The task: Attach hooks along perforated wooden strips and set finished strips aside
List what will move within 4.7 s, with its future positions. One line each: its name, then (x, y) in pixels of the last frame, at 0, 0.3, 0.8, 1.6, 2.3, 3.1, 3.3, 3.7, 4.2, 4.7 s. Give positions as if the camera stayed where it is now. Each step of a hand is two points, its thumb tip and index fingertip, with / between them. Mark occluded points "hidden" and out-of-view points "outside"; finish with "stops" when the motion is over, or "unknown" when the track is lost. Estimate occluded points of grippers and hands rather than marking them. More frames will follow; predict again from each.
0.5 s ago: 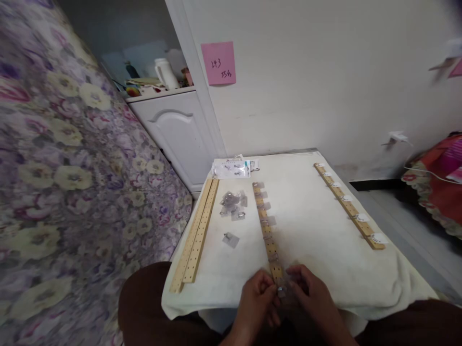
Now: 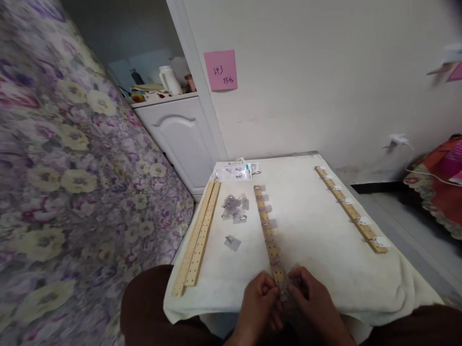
metal hook with clear adhesive pad: (284, 293) (284, 292) (282, 293) (282, 293) (281, 294) (282, 292) (282, 293) (279, 291) (278, 291) (298, 286)
left hand: (282, 286)/(275, 290) (282, 283)/(275, 289) (282, 281)/(275, 288) (281, 281)/(275, 288) (281, 282)/(275, 289) (279, 282)/(275, 289) (277, 279)/(275, 290) (273, 283)/(273, 291) (269, 288)/(274, 287) (285, 289)/(292, 288)
right hand: (291, 286)/(290, 282) (290, 285)/(289, 282) (288, 286)/(289, 282) (288, 285)/(291, 285) (286, 286)/(290, 286) (289, 280)/(293, 284) (298, 277)/(297, 280) (289, 301)/(295, 278) (291, 305)/(303, 281) (304, 295)/(318, 278)

